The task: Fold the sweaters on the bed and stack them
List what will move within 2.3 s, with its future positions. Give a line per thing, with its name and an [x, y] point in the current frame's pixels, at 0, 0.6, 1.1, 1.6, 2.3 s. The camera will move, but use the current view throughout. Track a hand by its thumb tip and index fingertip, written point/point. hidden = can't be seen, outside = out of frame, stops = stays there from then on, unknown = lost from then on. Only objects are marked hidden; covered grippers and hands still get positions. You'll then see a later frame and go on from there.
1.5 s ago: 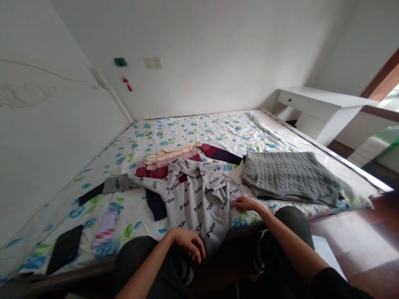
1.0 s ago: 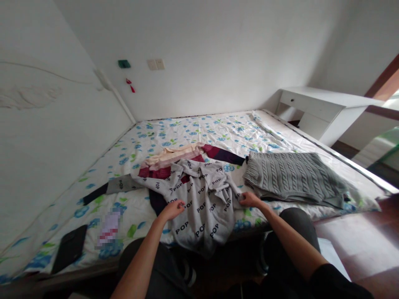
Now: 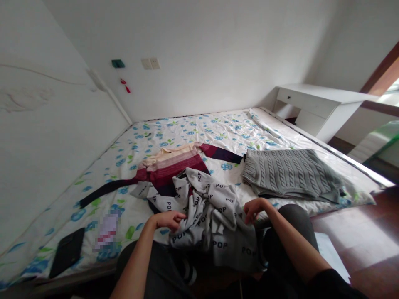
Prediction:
grey sweater with POP print: [207, 218] [204, 210] [214, 208] [216, 209] [221, 206]
left hand: [180, 229]/[187, 222] [177, 199]/[178, 198] [175, 195]/[177, 193] [187, 202]/[188, 203] [177, 196]/[176, 191]
right hand: [244, 224]/[247, 218] [229, 197]/[230, 196] [271, 164]/[269, 168] [251, 184]/[255, 185] [266, 167]/[266, 168]

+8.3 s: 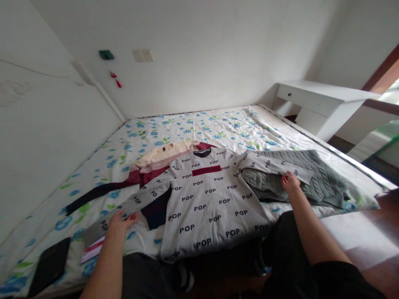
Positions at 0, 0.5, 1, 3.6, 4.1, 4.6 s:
grey sweater with POP print: [211, 199] [211, 201] [207, 200] [212, 200] [209, 203] [207, 212]
right hand: [287, 171]/[292, 174] [301, 168]/[299, 166] [217, 137]/[217, 133] [246, 196]/[246, 194] [255, 218]/[258, 213] [253, 215]/[259, 214]

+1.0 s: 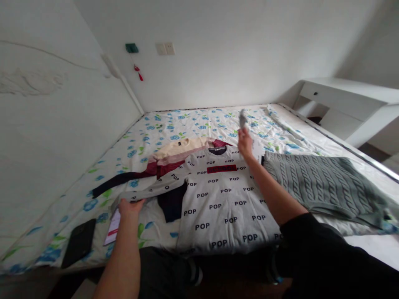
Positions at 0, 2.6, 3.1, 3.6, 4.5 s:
grey sweater with POP print: [224, 198] [227, 199] [225, 201] [224, 210] [221, 199]
left hand: [130, 195]/[142, 188] [195, 184]/[193, 182] [190, 233]/[187, 229] [179, 237]/[171, 236] [197, 181]/[190, 168]
right hand: [240, 134]/[239, 130] [264, 198]/[263, 196] [273, 222]/[277, 218] [272, 220]/[278, 219] [245, 173]/[245, 173]

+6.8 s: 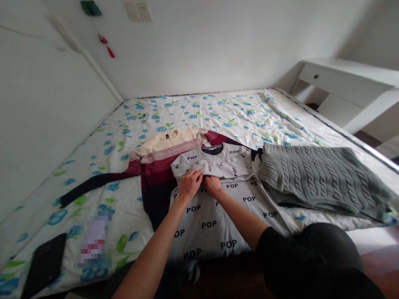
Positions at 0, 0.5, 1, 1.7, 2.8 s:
left hand: [200, 175]/[203, 173] [194, 187]/[194, 173] [182, 179]/[176, 182] [178, 179]/[175, 178] [180, 200]/[182, 199]
right hand: [204, 179]/[203, 177] [216, 184]/[213, 182] [242, 167]/[244, 167] [247, 165]/[249, 161] [248, 186]/[244, 182]

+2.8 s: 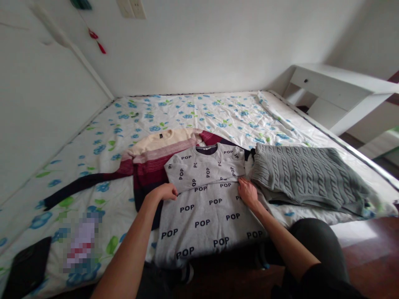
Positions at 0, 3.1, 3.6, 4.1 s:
left hand: [174, 200]/[176, 199] [166, 208]/[168, 204] [185, 204]/[181, 187] [168, 224]/[174, 218]
right hand: [242, 186]/[238, 182] [249, 189]/[253, 187] [254, 193]/[254, 192] [261, 195]/[258, 193]

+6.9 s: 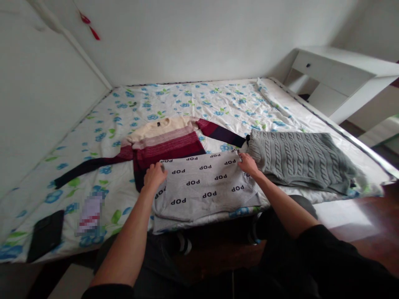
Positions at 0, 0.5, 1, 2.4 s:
left hand: [167, 171]/[164, 167] [202, 220]/[204, 213] [199, 222]/[198, 220] unknown
right hand: [240, 162]/[238, 155] [226, 213]/[223, 207] [229, 213]/[227, 211] [235, 166]/[235, 156]

